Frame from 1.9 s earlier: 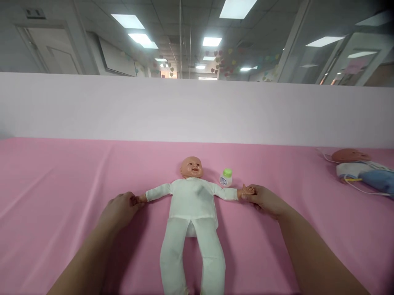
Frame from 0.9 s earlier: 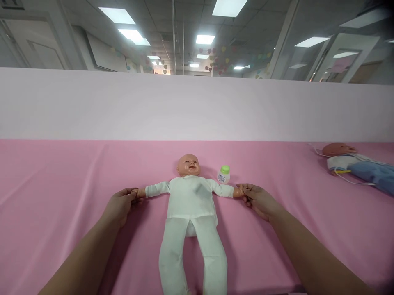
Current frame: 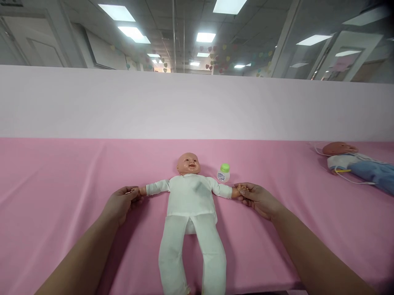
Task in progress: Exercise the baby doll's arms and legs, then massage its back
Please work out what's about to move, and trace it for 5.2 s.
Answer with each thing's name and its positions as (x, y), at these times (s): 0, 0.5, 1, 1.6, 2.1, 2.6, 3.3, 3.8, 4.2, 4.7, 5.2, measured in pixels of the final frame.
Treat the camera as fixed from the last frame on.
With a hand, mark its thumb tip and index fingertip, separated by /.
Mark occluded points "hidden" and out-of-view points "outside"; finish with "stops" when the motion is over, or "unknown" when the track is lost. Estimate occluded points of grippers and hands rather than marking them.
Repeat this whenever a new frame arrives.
right hand: (240, 190)/(236, 187) (239, 182)/(236, 185) (239, 190)/(239, 189) (240, 185)/(236, 182) (240, 184)/(238, 189) (240, 187)/(236, 183) (240, 183)/(236, 186) (238, 188)/(241, 190) (240, 182)/(239, 187) (239, 191)/(240, 186) (242, 183)/(243, 179)

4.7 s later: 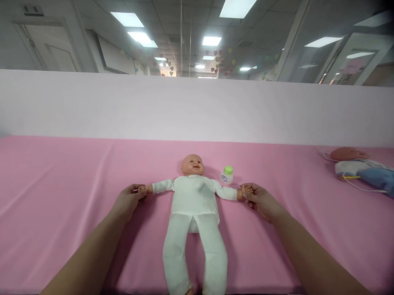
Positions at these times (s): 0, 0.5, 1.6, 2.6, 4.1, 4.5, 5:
left hand: (149, 189)/(146, 190) (146, 186)/(143, 187) (184, 199)/(194, 196) (155, 176)/(154, 177) (151, 180)/(148, 182) (178, 186)/(178, 182) (181, 190)/(184, 186)
right hand: (242, 193)/(243, 189) (245, 185)/(246, 181) (203, 203)/(195, 203) unknown

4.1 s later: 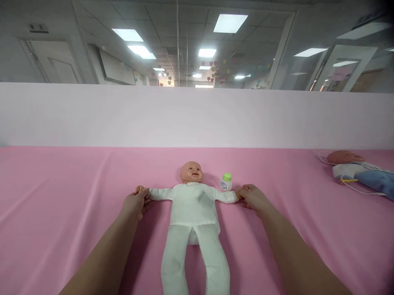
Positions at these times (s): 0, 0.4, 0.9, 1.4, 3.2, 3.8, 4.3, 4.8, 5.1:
left hand: (150, 189)/(147, 191) (177, 195)/(177, 191) (180, 199)/(183, 194) (150, 188)/(148, 190) (154, 184)/(152, 186) (183, 204)/(190, 199) (154, 187)/(149, 190) (153, 186)/(149, 187) (175, 192)/(176, 185)
right hand: (237, 193)/(241, 191) (218, 195)/(216, 188) (212, 206)/(204, 200) (237, 192)/(239, 190) (239, 184)/(244, 180) (208, 211)/(198, 211) (236, 186)/(241, 178) (238, 184)/(245, 176) (213, 199)/(211, 191)

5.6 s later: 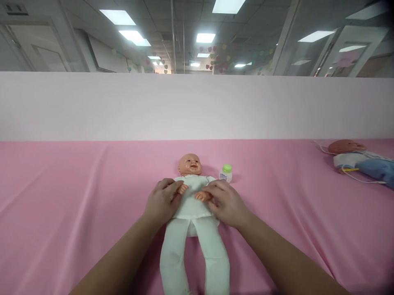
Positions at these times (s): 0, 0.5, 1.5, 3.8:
baby doll in white outfit: (193, 205) (193, 204) (192, 204) (199, 210)
left hand: (179, 189)/(183, 184) (146, 183)/(143, 188) (181, 197)/(190, 191) outside/(164, 286)

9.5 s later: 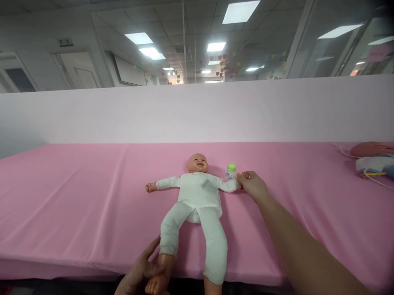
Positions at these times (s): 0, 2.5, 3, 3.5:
right hand: (238, 177)/(241, 176) (207, 194)/(203, 193) (237, 177)/(242, 177) (234, 175)/(241, 169)

